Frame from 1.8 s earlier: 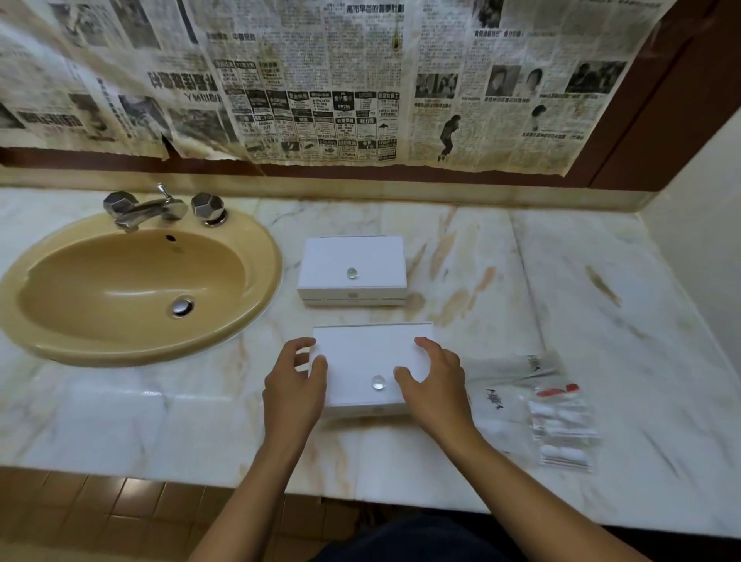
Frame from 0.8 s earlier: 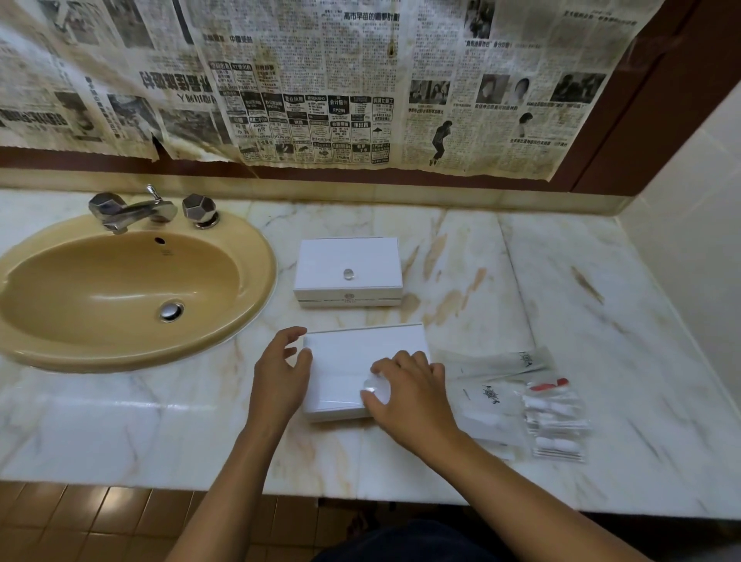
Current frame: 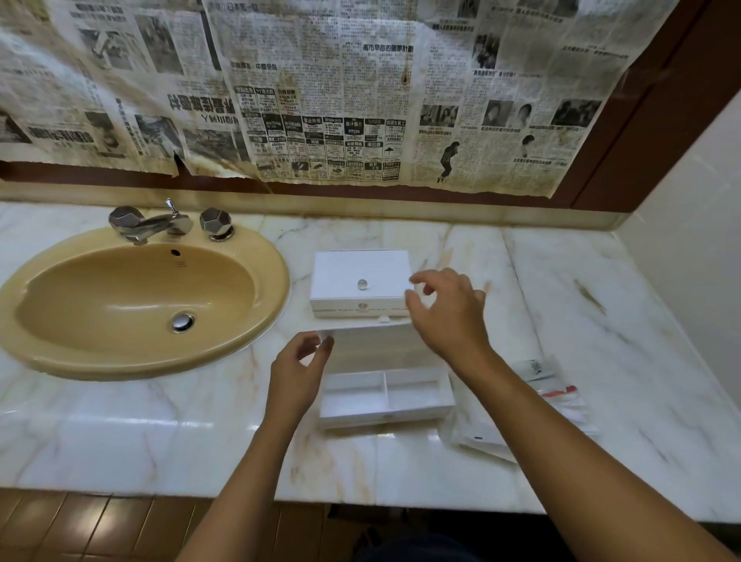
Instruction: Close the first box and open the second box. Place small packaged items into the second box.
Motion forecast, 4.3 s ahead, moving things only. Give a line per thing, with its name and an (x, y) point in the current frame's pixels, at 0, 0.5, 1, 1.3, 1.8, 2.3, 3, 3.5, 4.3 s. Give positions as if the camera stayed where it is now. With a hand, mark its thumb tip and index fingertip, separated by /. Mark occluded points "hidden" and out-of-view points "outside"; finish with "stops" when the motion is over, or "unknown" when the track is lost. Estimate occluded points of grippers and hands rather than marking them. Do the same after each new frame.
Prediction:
long clear packet with dark item: (522, 372) (522, 372) (522, 372) (523, 369) (515, 324) (371, 340) (396, 354) (381, 354) (377, 363)
long translucent packet: hidden hidden hidden hidden hidden (501, 372) (501, 372) (501, 372) (520, 375)
left hand: (328, 337)/(326, 344) (323, 325)/(326, 326) (320, 358)/(323, 341) stops
right hand: (410, 284)/(410, 276) (473, 340)/(465, 331) (475, 371)/(461, 359) (478, 359)/(463, 362) (459, 310)/(451, 312) (365, 308)/(362, 311) (358, 350)/(355, 360) (357, 354)/(368, 363) (473, 367)/(461, 359)

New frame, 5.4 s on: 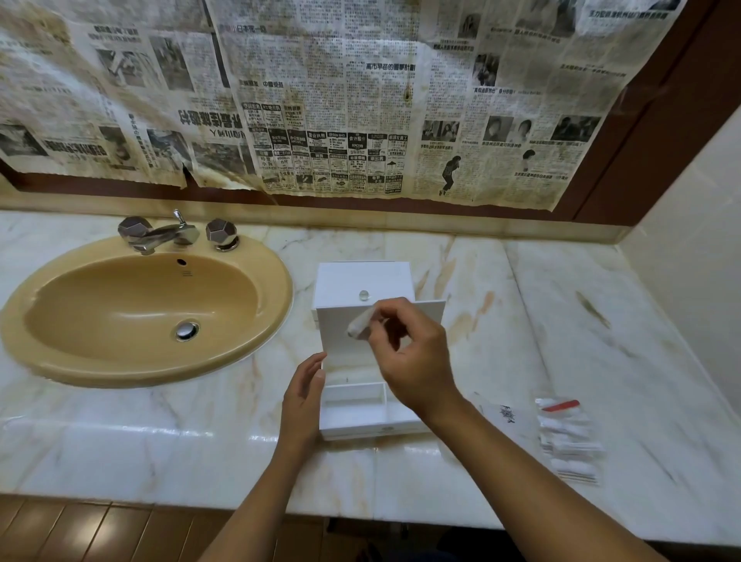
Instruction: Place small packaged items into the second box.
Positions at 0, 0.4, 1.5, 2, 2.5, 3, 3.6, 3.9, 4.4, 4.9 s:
long translucent packet: (376, 328) (372, 369) (376, 370) (377, 370) stops
small frosted sachet with black logo: (507, 416) (507, 416) (507, 416) (507, 416) (507, 416) (507, 416) (484, 408) (481, 403) (476, 348) (400, 396)
right hand: (372, 320)/(363, 324) (360, 356)/(354, 354) (351, 377)/(363, 372) (356, 377)/(369, 377) (449, 361)/(446, 341) (482, 463)/(458, 376) (456, 420)/(466, 369) (483, 400)/(478, 394) (478, 341)/(471, 351) (416, 396)/(405, 402)

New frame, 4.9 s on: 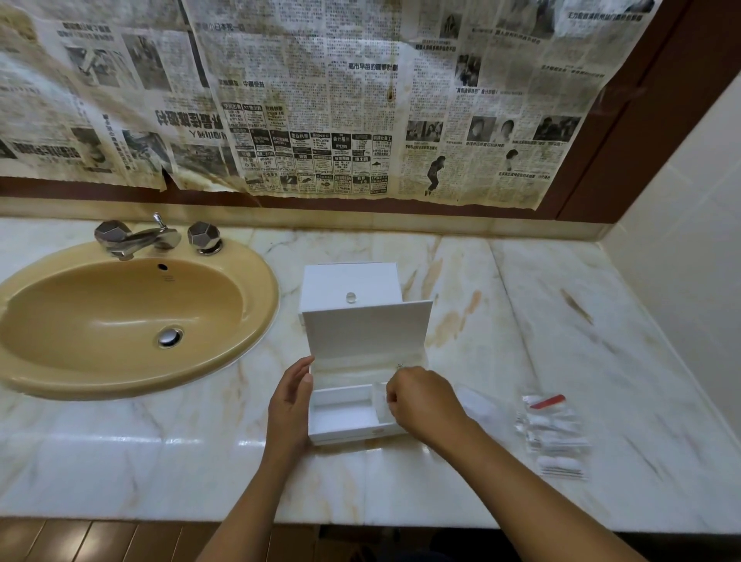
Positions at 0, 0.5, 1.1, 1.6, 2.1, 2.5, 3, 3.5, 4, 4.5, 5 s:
small frosted sachet with black logo: (388, 400) (391, 400) (405, 407) (405, 407) (405, 407) (405, 407) hidden hidden hidden hidden hidden
small frosted sachet with white contents: (476, 407) (476, 407) (476, 407) (476, 407) (462, 401) (429, 362) (395, 403) (395, 404) (397, 406) (406, 403) (406, 403)
right hand: (404, 398)/(394, 404) (393, 406)/(403, 422) (445, 369)/(429, 362) (475, 398)/(466, 382) (477, 395)/(469, 400) (431, 347)/(423, 349) (412, 404)/(403, 405) (380, 398)/(406, 420) (386, 379)/(396, 388) (464, 400)/(457, 381) (466, 400)/(462, 398)

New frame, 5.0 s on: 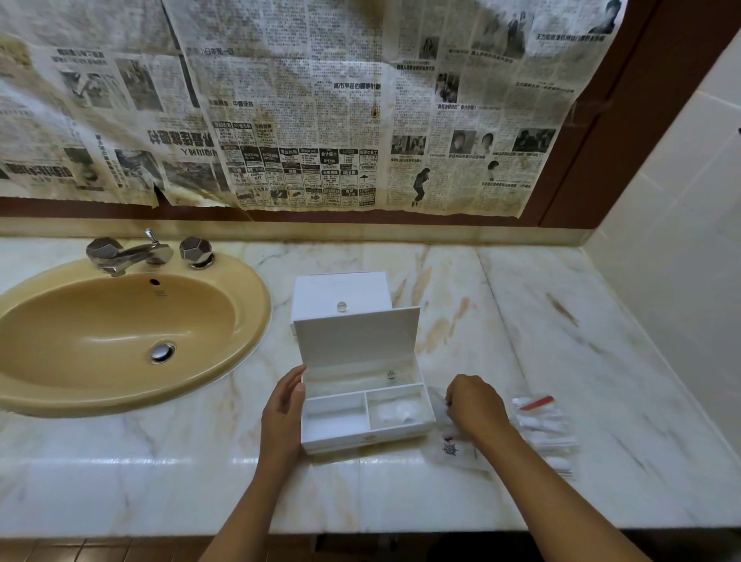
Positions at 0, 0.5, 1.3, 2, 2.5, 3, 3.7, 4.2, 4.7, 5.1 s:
small frosted sachet with black logo: (452, 407) (421, 366) (387, 408) (396, 410) (396, 410) (396, 410) hidden hidden hidden hidden
small frosted sachet with black logo: hidden hidden (454, 412) (454, 412) (448, 406) (447, 386) (386, 408) (384, 405) (387, 411) (395, 409)
right hand: (457, 404)/(453, 402) (426, 355)/(420, 360) (372, 407)/(400, 424) (449, 378)/(434, 364) (453, 401)/(456, 407) (446, 370)/(445, 376) (392, 404)/(389, 411) (370, 405)/(390, 418) (378, 388)/(398, 409) (446, 377)/(437, 365)

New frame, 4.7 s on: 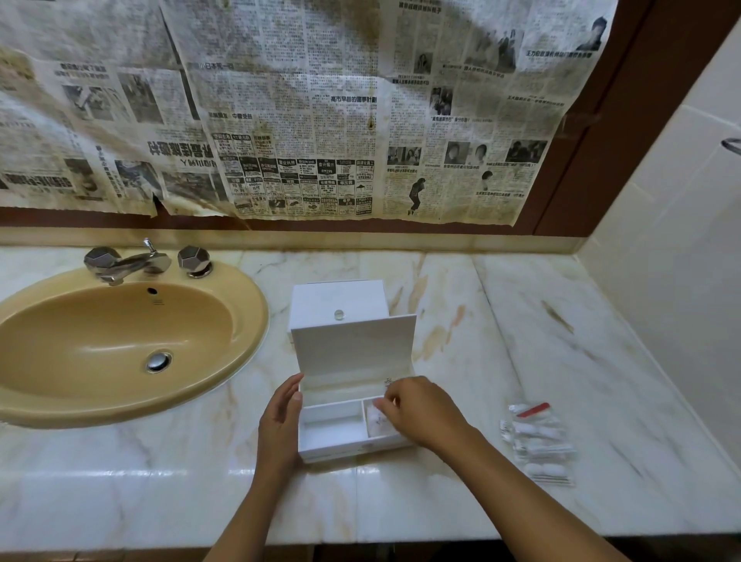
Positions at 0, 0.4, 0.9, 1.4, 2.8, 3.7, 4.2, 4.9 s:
small sachet with pink item: (459, 457) (459, 457) (457, 454) (452, 442) (387, 416) (398, 409) stops
cotton swab packet with red nail file: (531, 414) (531, 414) (531, 414) (531, 414) (531, 414) (508, 412) (496, 410) (449, 384)
clear packet of cotton swabs and pads: (536, 431) (536, 431) (536, 431) (536, 431) (536, 431) hidden hidden (443, 405)
clear packet of cotton swabs and pads: (544, 450) (544, 450) (544, 450) (544, 450) (544, 450) hidden hidden (452, 429)
clear packet of cotton swabs and pads: (548, 474) (548, 474) (548, 474) (548, 474) (548, 474) (548, 474) (539, 478) (462, 452)
right hand: (375, 396)/(395, 417) (443, 384)/(434, 372) (452, 455)/(442, 427) (456, 430)/(450, 418) (380, 414)/(381, 426) (494, 399)/(515, 388) (480, 407)/(494, 399) (450, 394)/(443, 360)

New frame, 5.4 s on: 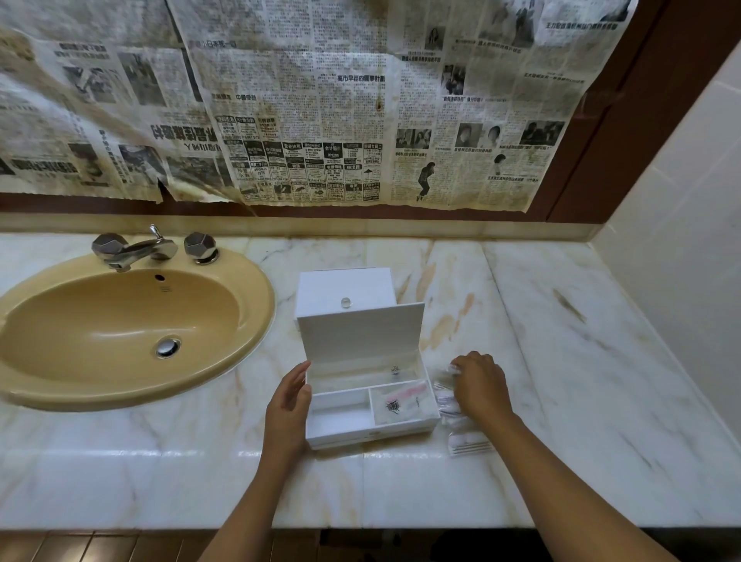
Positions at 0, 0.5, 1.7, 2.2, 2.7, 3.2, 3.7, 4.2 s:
cotton swab packet with red nail file: (460, 372) (459, 365) (336, 406) (334, 413) (330, 411) (329, 420) (335, 421) (335, 421)
right hand: (471, 378)/(455, 365) (468, 370)/(458, 370) (347, 399)/(337, 393) (353, 389)/(341, 392) (338, 391)/(329, 392) (352, 421)/(340, 411) (344, 386)/(338, 383) (439, 372)/(439, 352)

